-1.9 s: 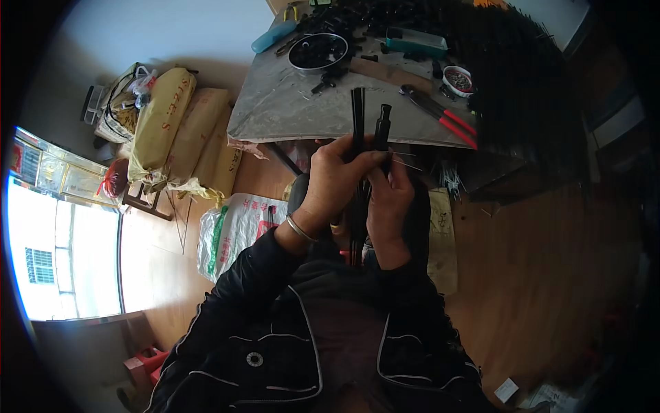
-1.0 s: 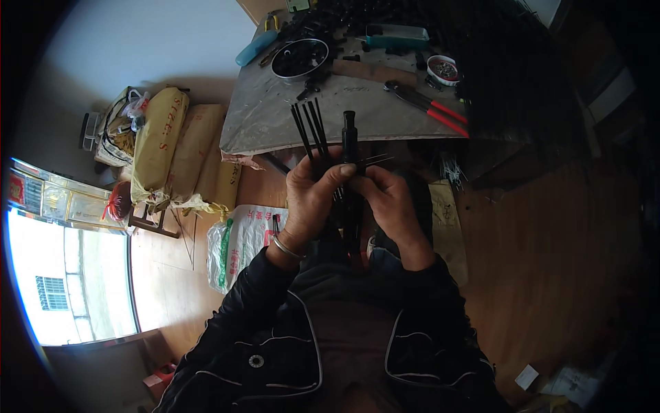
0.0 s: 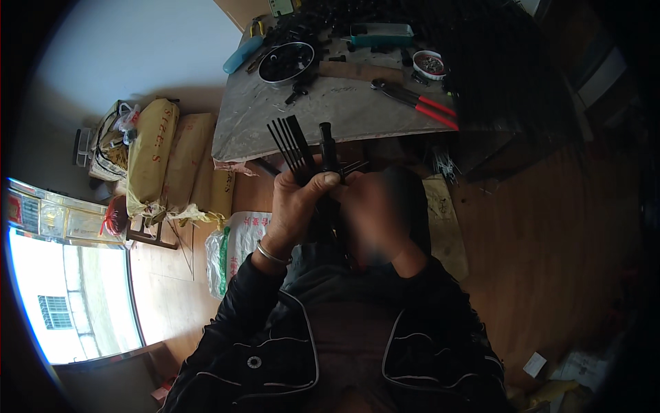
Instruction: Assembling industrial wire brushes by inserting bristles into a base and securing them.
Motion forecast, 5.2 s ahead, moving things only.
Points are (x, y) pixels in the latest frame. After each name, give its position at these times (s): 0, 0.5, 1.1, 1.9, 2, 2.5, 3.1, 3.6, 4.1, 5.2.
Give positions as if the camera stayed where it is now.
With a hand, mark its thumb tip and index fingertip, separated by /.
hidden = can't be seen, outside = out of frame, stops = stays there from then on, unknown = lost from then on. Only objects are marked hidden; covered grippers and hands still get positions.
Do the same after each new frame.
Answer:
bundle of black rods with plastic sleeve: (323, 192) (325, 197) (335, 202) (334, 183) (333, 184) (333, 188) (326, 187) (317, 190) (323, 190) (321, 196)
red-handled pincers: (416, 101) (416, 101) (416, 101) (416, 101) (416, 101) (416, 101) (413, 102) (419, 126) (390, 187) (385, 222)
left hand: (333, 177)/(331, 159) (335, 185)/(332, 172) (342, 198)/(355, 180) (330, 161)/(346, 159) (331, 161)/(345, 159) (332, 161)/(350, 161) (327, 168)/(342, 175) (317, 159)/(331, 166) (325, 163)/(339, 164) (314, 163)/(336, 172)
right hand: (334, 188)/(335, 191) (333, 196)/(343, 203) (342, 210)/(349, 197) (345, 177)/(357, 160) (349, 171)/(359, 159) (368, 148)/(366, 154) (417, 113)/(426, 107) (409, 145)/(421, 142) (410, 190)/(406, 176) (394, 233)/(390, 224)

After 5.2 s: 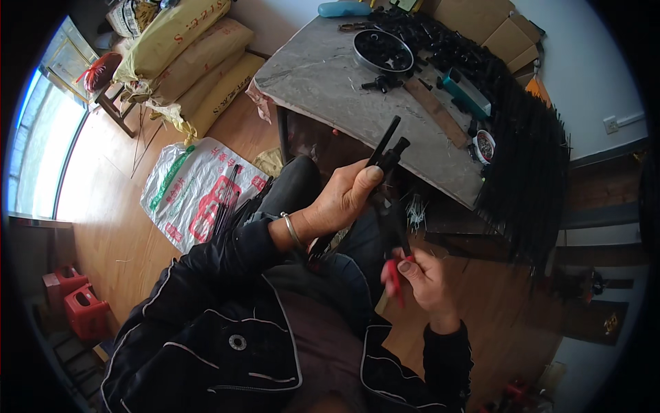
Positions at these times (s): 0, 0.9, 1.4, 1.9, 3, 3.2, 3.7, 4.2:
bundle of black rods with plastic sleeve: (356, 196) (360, 200) (357, 198) (361, 200) (361, 197) (366, 200) (369, 204) (370, 210)
red-handled pincers: (398, 253) (399, 266) (393, 261) (419, 248) (400, 253) (398, 269) (396, 274) (404, 276)
left hand: (377, 167)/(378, 182) (380, 173)/(385, 193) (380, 169)/(383, 195) (385, 173)/(385, 193) (403, 183)/(390, 193) (403, 186)/(397, 199) (397, 180)/(392, 200) (401, 191)/(396, 207)
right hand: (397, 264)/(391, 253) (399, 270)/(379, 258) (385, 270)/(378, 272) (417, 264)/(426, 251) (386, 265)/(399, 252) (393, 289)/(385, 275) (389, 302)/(377, 291) (396, 299)/(392, 288)

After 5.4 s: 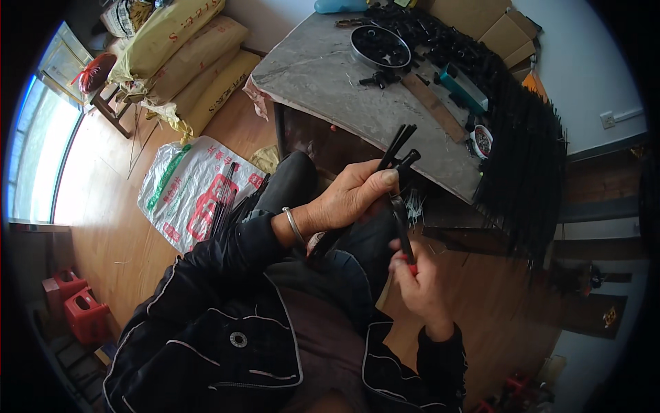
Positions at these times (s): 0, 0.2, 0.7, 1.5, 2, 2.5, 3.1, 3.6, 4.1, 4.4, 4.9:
bundle of black rods with plastic sleeve: (363, 196) (369, 196) (369, 194) (359, 178) (363, 173) (374, 183) (374, 194) (372, 195) (371, 195) stops
red-handled pincers: (406, 250) (397, 260) (398, 256) (484, 122) (487, 133) (498, 139) (434, 184) (444, 188) (443, 195) (430, 193) (425, 192)
left hand: (398, 175)/(396, 196) (400, 169)/(399, 198) (398, 161)/(399, 199) (389, 134)/(390, 159) (388, 136)/(391, 160) (407, 154)/(412, 178) (398, 163)/(400, 185) (400, 169)/(407, 184) (398, 165)/(408, 179) (397, 162)/(407, 173) (395, 160)/(406, 172)
right hand: (396, 261)/(398, 245) (394, 266)/(373, 266) (391, 258)/(375, 262) (480, 129)/(487, 130) (483, 133)/(489, 137) (480, 133)/(473, 134) (407, 170)/(406, 161) (417, 174)/(415, 173) (424, 180)/(414, 183) (413, 181)/(399, 185) (407, 181)/(397, 183)

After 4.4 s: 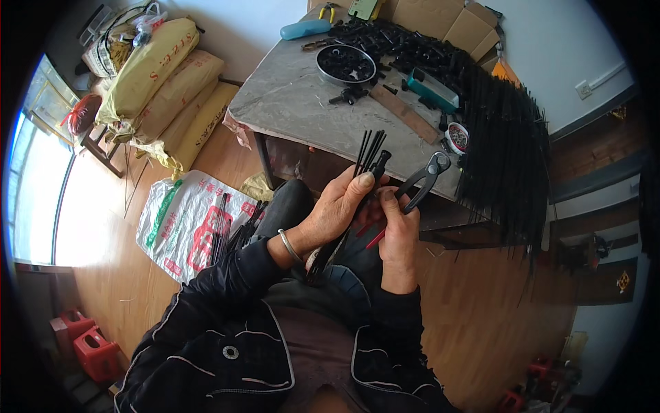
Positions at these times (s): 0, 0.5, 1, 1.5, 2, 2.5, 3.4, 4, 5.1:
red-handled pincers: (406, 197) (400, 196) (404, 202) (405, 214) (390, 263) (388, 265) (388, 262) (391, 263) (390, 273)
left hand: (368, 173)/(382, 181) (367, 171)/(381, 181) (369, 174)/(383, 184) (360, 162)/(378, 195) (369, 172)/(379, 210) (369, 171)/(383, 211) (369, 169)/(383, 209) (369, 171)/(386, 217) (375, 186)/(380, 219)
right hand: (387, 188)/(376, 194) (382, 189)/(374, 193) (383, 192)/(377, 197) (394, 211)/(384, 206) (376, 266)/(370, 266) (378, 264)/(364, 259) (376, 263)/(367, 251) (377, 265)/(369, 257) (375, 275)/(367, 270)

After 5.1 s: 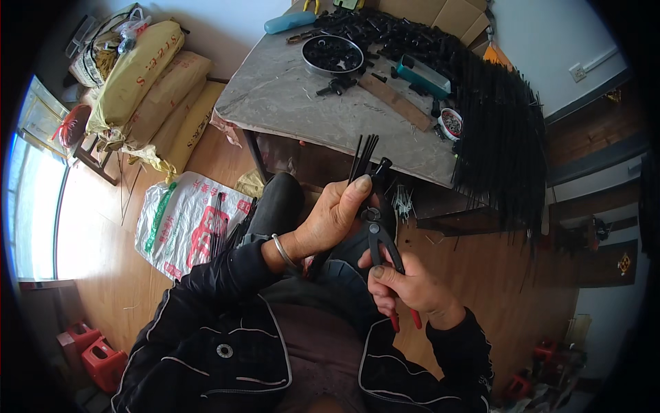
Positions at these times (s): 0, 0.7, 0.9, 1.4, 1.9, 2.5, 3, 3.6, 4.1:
bundle of black rods with plastic sleeve: (344, 211) (344, 210) (350, 215) (316, 178) (280, 141) (370, 234) (335, 230) (330, 228) (342, 206)
red-handled pincers: (388, 266) (399, 264) (401, 268) (398, 147) (395, 138) stops
left hand: (366, 177)/(374, 211) (367, 173)/(376, 209) (373, 180)/(380, 213) (335, 124)/(331, 141) (173, 63)/(204, 73) (407, 233)/(403, 198) (360, 202)/(349, 195) (372, 193)/(361, 201) (350, 75)/(342, 65)
right hand: (372, 269)/(363, 264) (386, 268)/(374, 260) (387, 270)/(376, 262) (377, 149)/(395, 143) (340, 243)/(331, 228) (355, 210)/(363, 205) (341, 207)/(350, 205) (349, 205)/(351, 201) (344, 194)/(345, 189)

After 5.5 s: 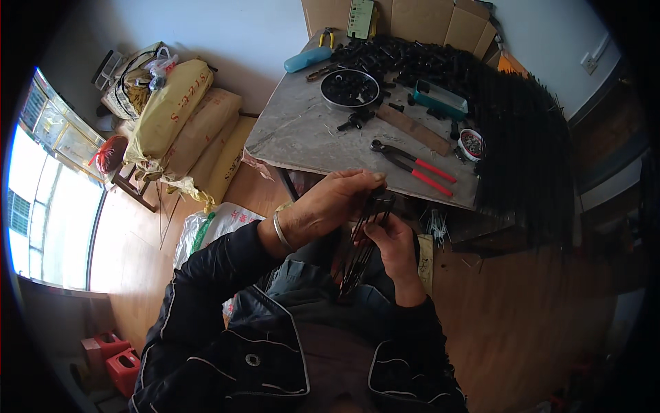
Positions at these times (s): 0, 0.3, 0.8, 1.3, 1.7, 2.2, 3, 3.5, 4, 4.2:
bundle of black rods with plastic sleeve: (363, 243) (365, 244) (368, 245) (371, 247) (369, 252) (373, 262) (377, 275) (373, 264) stops
small black plastic ring cap: (379, 193) (385, 194) (395, 192) (396, 199) (388, 209) (385, 230) (389, 257) (391, 223) (379, 224) (378, 225)
left hand: (373, 175)/(384, 186) (382, 176)/(387, 185) (392, 198)/(398, 185) (390, 205)/(397, 191) (385, 215)/(393, 201) (376, 233)/(388, 221) (381, 265)/(393, 260) (391, 229)/(391, 213) (382, 234)/(384, 216) (381, 233)/(384, 216)
right hand: (366, 225)/(366, 224) (366, 226)/(369, 224) (375, 221)/(375, 222) (380, 224)/(379, 230) (372, 232)/(374, 234) (381, 241)/(378, 233) (377, 264)/(383, 253) (379, 235)/(383, 238) (375, 240)/(376, 241) (373, 240)/(373, 241)

